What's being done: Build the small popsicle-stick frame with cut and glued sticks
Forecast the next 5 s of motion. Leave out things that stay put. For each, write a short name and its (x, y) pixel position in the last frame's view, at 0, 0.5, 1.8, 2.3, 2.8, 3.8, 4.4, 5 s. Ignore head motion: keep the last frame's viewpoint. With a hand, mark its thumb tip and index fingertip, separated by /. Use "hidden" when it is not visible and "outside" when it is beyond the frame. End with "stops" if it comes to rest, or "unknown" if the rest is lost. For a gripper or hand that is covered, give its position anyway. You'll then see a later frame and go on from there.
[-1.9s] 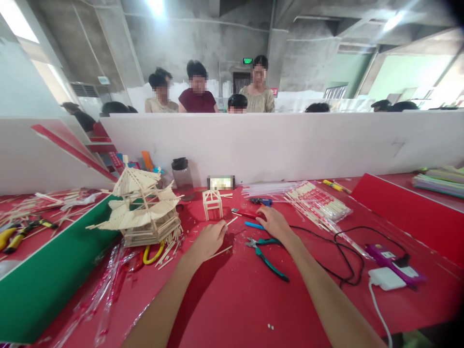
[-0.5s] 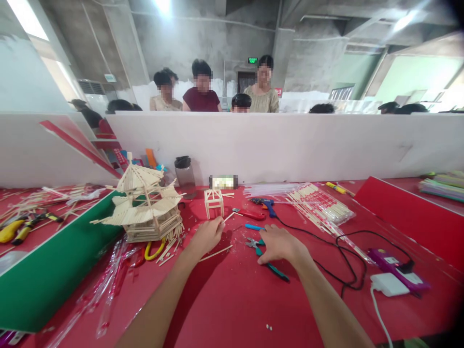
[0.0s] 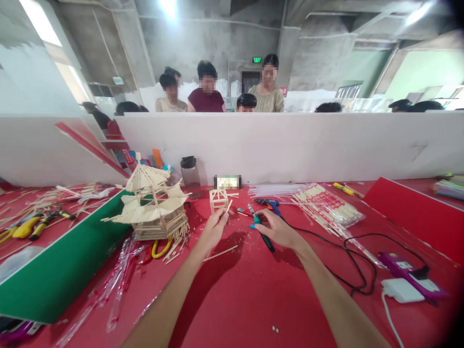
green-handled cutting pliers: (260, 228) (255, 229) (256, 231) (257, 231) (257, 231) (256, 230) (257, 230) (241, 229)
long wooden stick: (223, 217) (217, 237) (224, 248) (227, 244) (227, 245) (227, 246) (227, 243) (218, 237)
left hand: (229, 213)/(233, 215) (231, 216)/(231, 204) (242, 227)/(245, 218) (242, 226)/(245, 217) (243, 227)/(245, 217) (241, 226)/(244, 217) (243, 225)/(245, 217) (231, 226)/(240, 214)
right hand: (257, 225)/(255, 218) (251, 225)/(247, 222) (254, 236)/(247, 227) (255, 236)/(247, 226) (254, 235)/(246, 226) (253, 236)/(246, 225) (252, 235)/(245, 225) (241, 231)/(237, 229)

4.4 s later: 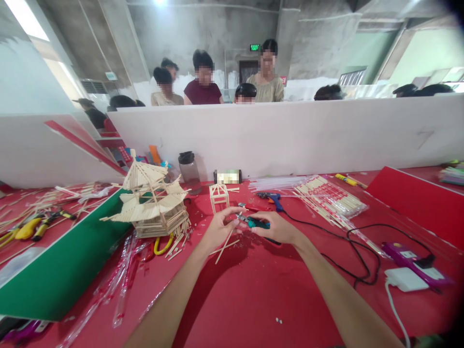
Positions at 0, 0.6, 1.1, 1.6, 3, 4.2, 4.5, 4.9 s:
green-handled cutting pliers: (258, 224) (242, 224) (241, 224) (242, 224) (260, 244) stops
long wooden stick: (228, 239) (219, 233) (216, 236) (211, 245) (211, 252) (210, 243) stops
short wooden stick piece: hidden hidden hidden hidden (234, 232) (215, 183) (214, 182) (212, 187)
left hand: (243, 220)/(245, 211) (232, 221)/(240, 209) (228, 224)/(240, 212) (230, 223)/(239, 210) (232, 235)/(244, 227) (219, 189)/(217, 183) (218, 187)/(216, 183) (214, 188)/(212, 188)
right hand: (253, 229)/(246, 220) (242, 226)/(237, 224) (239, 226)/(241, 233) (240, 226)/(241, 232) (249, 225)/(247, 219) (218, 184)/(218, 188) (217, 183)/(215, 187) (230, 175)/(229, 179)

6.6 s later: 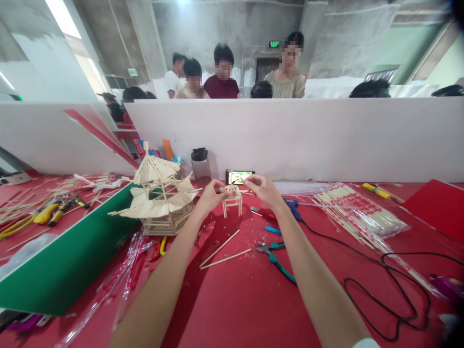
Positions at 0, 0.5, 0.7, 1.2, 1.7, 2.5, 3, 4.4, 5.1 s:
short wooden stick piece: (225, 189) (225, 189) (226, 189) (226, 188) (226, 188) (225, 189) (225, 189) (225, 188) (242, 226)
left hand: (233, 192)/(223, 188) (234, 192)/(224, 187) (235, 192)/(225, 187) (235, 192)/(225, 187) (235, 192)/(225, 187) (233, 193)/(225, 186) (234, 195)/(225, 186) (226, 190)/(224, 179) (246, 229)/(245, 228)
right hand: (246, 181)/(245, 184) (244, 182)/(244, 185) (244, 182)/(243, 185) (243, 186)/(242, 188) (241, 190)/(239, 190) (238, 197)/(238, 190) (238, 197)/(239, 190) (230, 193)/(228, 193) (271, 216)/(268, 216)

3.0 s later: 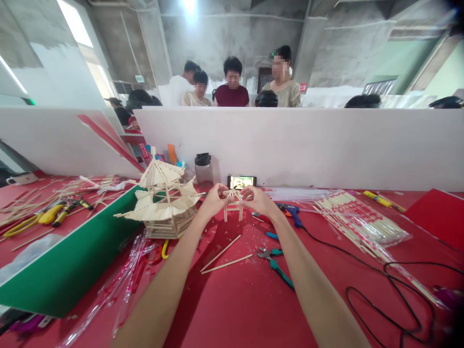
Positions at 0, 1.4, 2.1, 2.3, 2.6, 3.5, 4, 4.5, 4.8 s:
blue hot glue gun: (291, 212) (291, 212) (291, 212) (291, 212) (291, 212) (301, 199) (296, 210) (292, 212) (291, 212)
long wooden stick: (227, 264) (227, 264) (227, 264) (227, 264) (227, 264) (227, 264) (227, 264) (233, 263) (235, 259)
short wooden stick piece: (228, 193) (228, 193) (243, 231) (246, 232) (245, 233) (245, 232) (237, 238) stops
left hand: (237, 200)/(228, 191) (229, 195)/(227, 184) (248, 234)/(247, 233) (249, 237)/(250, 237) (249, 239)/(248, 235) (250, 235)/(247, 233) (237, 232)/(238, 233) (245, 257)/(247, 259) (250, 251)/(248, 253)
right hand: (240, 202)/(241, 195) (233, 198)/(230, 198) (272, 222)/(270, 222) (282, 235)/(282, 235) (273, 247)/(275, 240) (305, 212)/(303, 212) (302, 218)/(303, 219) (299, 221)/(301, 218) (298, 214)/(296, 210)

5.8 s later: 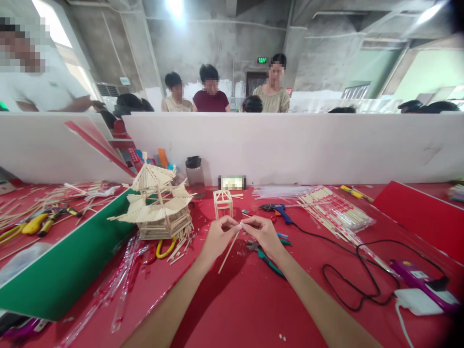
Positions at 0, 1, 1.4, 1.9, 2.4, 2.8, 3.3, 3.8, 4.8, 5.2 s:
long wooden stick: (229, 250) (233, 214) (218, 217) (229, 213) (235, 214) (235, 214) (236, 214) (237, 213) (233, 215) (233, 215)
short wooden stick piece: (239, 225) (251, 214) (240, 222) (236, 229) (238, 234) stops
left hand: (240, 226)/(238, 229) (228, 216)/(222, 207) (240, 222)/(240, 222) (239, 226)/(238, 229) (240, 232)/(241, 232) (241, 234)/(241, 233) (243, 234)/(241, 232) (243, 232)/(242, 231) (241, 231)/(238, 229) (241, 232)/(238, 228)
right hand: (243, 226)/(242, 224) (260, 212)/(261, 209) (244, 222)/(244, 219) (239, 233)/(241, 230) (240, 237)/(242, 233) (241, 239)/(245, 234) (242, 239)/(250, 232) (243, 238)/(251, 231) (241, 239)/(248, 233) (241, 238)/(245, 237)

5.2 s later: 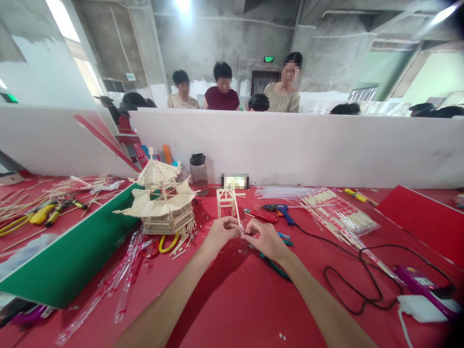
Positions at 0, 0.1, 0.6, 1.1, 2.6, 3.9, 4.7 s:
blue pen: (283, 236) (283, 236) (283, 236) (283, 236) (274, 228) (272, 225) (264, 227)
right hand: (243, 236)/(248, 235) (243, 237)/(247, 236) (244, 237)/(247, 236) (284, 213)/(287, 212) (273, 229)/(275, 230) (256, 224)/(256, 225) (252, 228)/(249, 229)

